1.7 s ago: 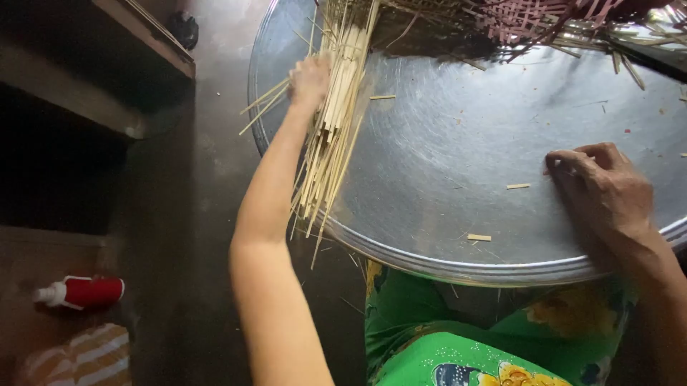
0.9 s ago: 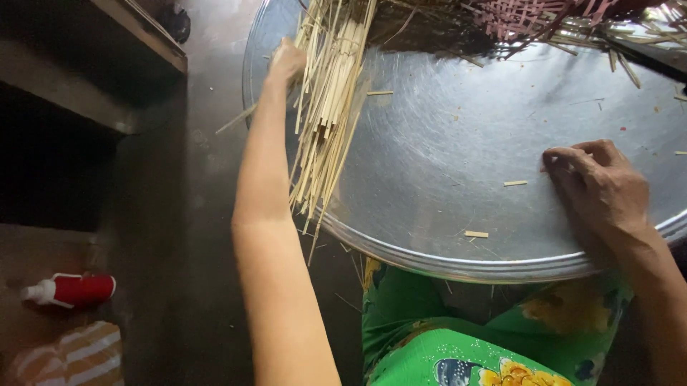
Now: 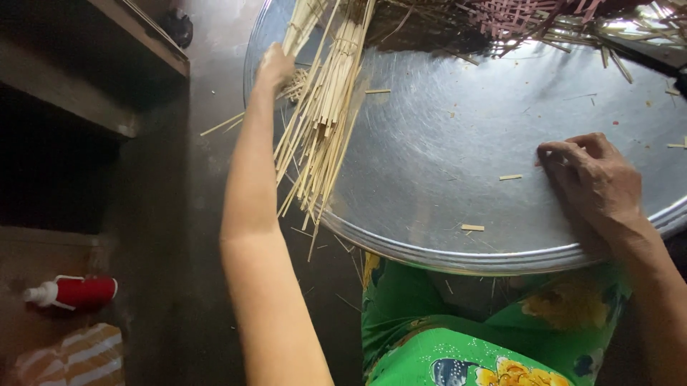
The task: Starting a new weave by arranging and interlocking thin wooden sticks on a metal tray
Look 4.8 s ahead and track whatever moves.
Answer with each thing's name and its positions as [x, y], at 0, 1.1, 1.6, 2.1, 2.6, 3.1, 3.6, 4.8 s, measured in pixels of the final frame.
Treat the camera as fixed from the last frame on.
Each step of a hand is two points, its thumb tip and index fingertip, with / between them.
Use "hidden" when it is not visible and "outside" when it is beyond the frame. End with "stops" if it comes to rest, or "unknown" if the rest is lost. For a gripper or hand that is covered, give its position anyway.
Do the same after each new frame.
bundle of thin bamboo sticks: [303, 24] [461, 16] [500, 40] [332, 15] [314, 36] [423, 76] [420, 83] [391, 90]
knotted bamboo strip tie: hidden hidden hidden hidden hidden [422, 80] [419, 84] [393, 96]
left hand: [289, 57]/[286, 53] outside outside outside [351, 59]/[341, 32] [441, 113]/[431, 95] [443, 134]/[432, 110] [417, 134]/[421, 134]
right hand: [548, 165]/[545, 147] [531, 161]/[570, 101] [495, 118]/[489, 121] [542, 116]/[528, 128] [379, 41]/[390, 11] [437, 106]/[414, 67] [411, 122]/[399, 86] [453, 12]/[455, 21]

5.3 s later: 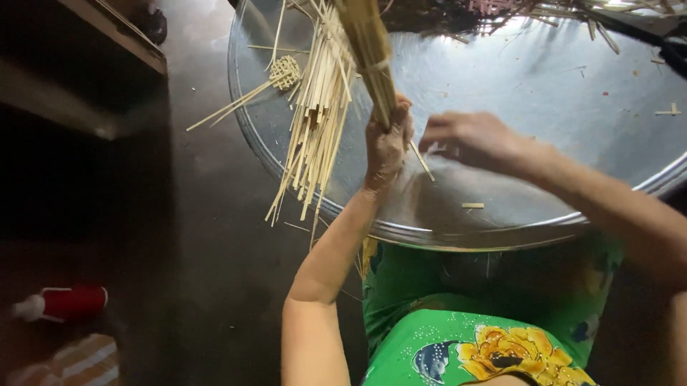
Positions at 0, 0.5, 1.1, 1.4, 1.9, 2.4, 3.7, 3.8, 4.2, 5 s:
bundle of thin bamboo sticks: [372, 62] [330, 65] [334, 68] [358, 66] [376, 63] [474, 68] [491, 45] [502, 46] [458, 53] [436, 83]
knotted bamboo strip tie: [375, 65] [329, 67] [332, 75] [353, 71] [368, 63] [481, 51] [498, 22] [506, 35] [461, 48] [443, 66]
large pile of pale bamboo sticks: [320, 102] [320, 102] [320, 102] [311, 103] [297, 100] stops
left hand: [403, 105]/[408, 105] [369, 102]/[377, 103] [372, 107]/[373, 110] [386, 111]/[388, 103] [397, 111]/[398, 102] [468, 125]/[460, 128] [476, 114]/[469, 69] [479, 118]/[473, 65] [461, 117]/[463, 92] [415, 151]/[423, 133]
right hand: [429, 149]/[423, 144] [456, 122]/[448, 116] [349, 100]/[356, 101] [336, 95]/[329, 91] [376, 77]/[367, 89] [456, 72]/[447, 84] [477, 66]/[466, 50] [478, 74]/[468, 52] [449, 98]/[444, 89] [424, 112]/[422, 106]

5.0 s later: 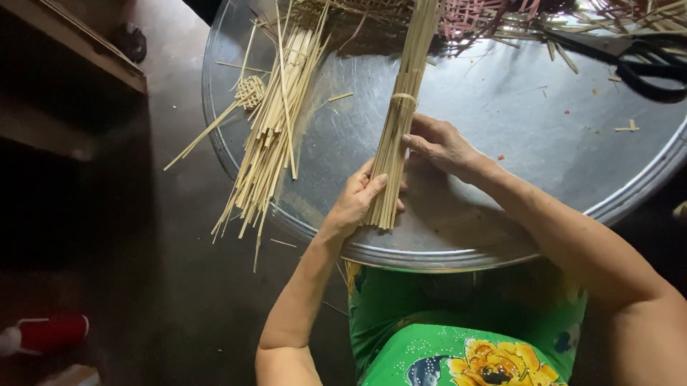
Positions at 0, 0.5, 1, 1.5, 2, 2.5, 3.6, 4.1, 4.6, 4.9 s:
bundle of thin bamboo sticks: [403, 109] [423, 116] [437, 112] [420, 121] [351, 114] [358, 115] [345, 115] [342, 109] stops
knotted bamboo strip tie: [405, 98] [424, 107] [442, 93] [491, 57] [457, 78] hidden [513, 65] stops
thin bamboo stick: hidden hidden hidden hidden hidden hidden [350, 149] [369, 153] [400, 147] [403, 151]
left hand: [386, 177]/[394, 158] [400, 185]/[403, 162] [407, 180]/[415, 159] [359, 182]/[377, 168] [314, 159]/[319, 141] [335, 161]/[320, 128] [322, 118]/[319, 117] [350, 112]/[344, 111] [390, 154]/[384, 149] [393, 158]/[392, 148]
right hand: [393, 138]/[391, 131] [407, 112]/[401, 127] [437, 94]/[424, 103] [489, 55]/[476, 62] [465, 90]/[449, 77] [469, 91]/[459, 84] [382, 155]/[366, 137] [398, 133]/[400, 131] [412, 142]/[415, 136] [417, 150]/[417, 141]

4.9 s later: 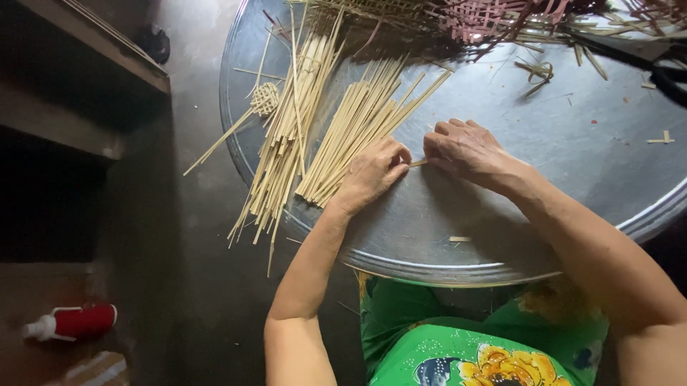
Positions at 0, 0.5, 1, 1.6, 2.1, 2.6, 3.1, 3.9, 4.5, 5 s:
thin bamboo stick: [418, 163] [421, 131] [388, 136] [390, 163] stops
flat bamboo strip: hidden hidden hidden hidden hidden [402, 124] [394, 131] [402, 132] [404, 133] [405, 146]
left hand: [406, 170]/[406, 160] [399, 146]/[394, 148] [342, 126]/[342, 123] [363, 155]/[355, 151] [364, 162]/[366, 158] [363, 151]/[357, 150] [350, 145]/[338, 148] [343, 144]/[342, 142] [351, 136]/[342, 133] [322, 137]/[325, 119]
right hand: [433, 161]/[432, 152] [448, 134]/[452, 134] [444, 132]/[444, 135] [437, 120]/[430, 106] [436, 121]/[430, 110] [455, 103]/[458, 102] [453, 121]/[455, 122] [466, 109]/[475, 110] [463, 110]/[471, 119] [474, 94]/[470, 102]

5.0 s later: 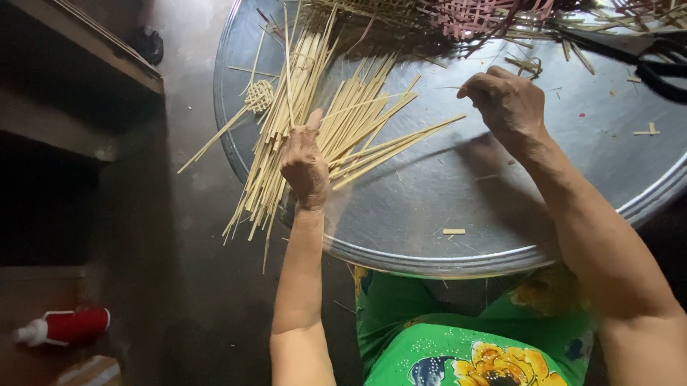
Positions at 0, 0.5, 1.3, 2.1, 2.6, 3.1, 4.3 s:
flat bamboo strip: [399, 140] [399, 140] [429, 142] [451, 65] [440, 89] [493, 114] [493, 114]
thin bamboo stick: hidden hidden hidden [384, 142] [388, 136] [385, 114] [393, 95]
left hand: [316, 131]/[320, 113] [324, 128]/[329, 108] [404, 139]/[400, 137] [392, 132]/[396, 134] [387, 122]/[383, 122] [396, 127]/[397, 133] [398, 101]/[407, 94]
right hand: [466, 88]/[462, 95] [462, 100]/[455, 99] [497, 127]/[504, 131] [538, 96]/[524, 108] [523, 104]/[516, 114] [474, 136]/[470, 123] [431, 190]/[425, 182]

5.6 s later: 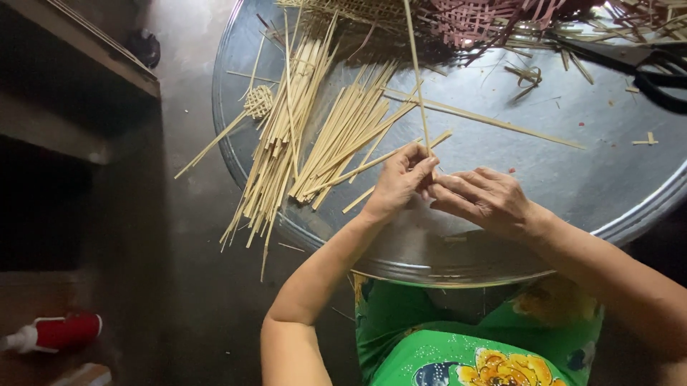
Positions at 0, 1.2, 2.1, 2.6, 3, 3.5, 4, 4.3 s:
thin bamboo stick: [419, 91] [285, 100] hidden hidden hidden hidden hidden hidden
thin bamboo stick: hidden hidden hidden hidden [356, 121] [362, 119] [364, 125] [446, 162]
left hand: [435, 158]/[436, 160] [282, 119]/[278, 118] [315, 145]/[316, 139] [337, 150]/[333, 147] [343, 152]/[342, 147] [339, 141]/[340, 134] [351, 145]/[361, 135] [408, 179]/[424, 172]
right hand: [434, 199]/[430, 192] [439, 187]/[433, 175] [438, 188]/[437, 181] [440, 188]/[441, 183] [439, 189]/[443, 186] [438, 190]/[443, 187] [442, 182]/[439, 172] [468, 154]/[460, 148]

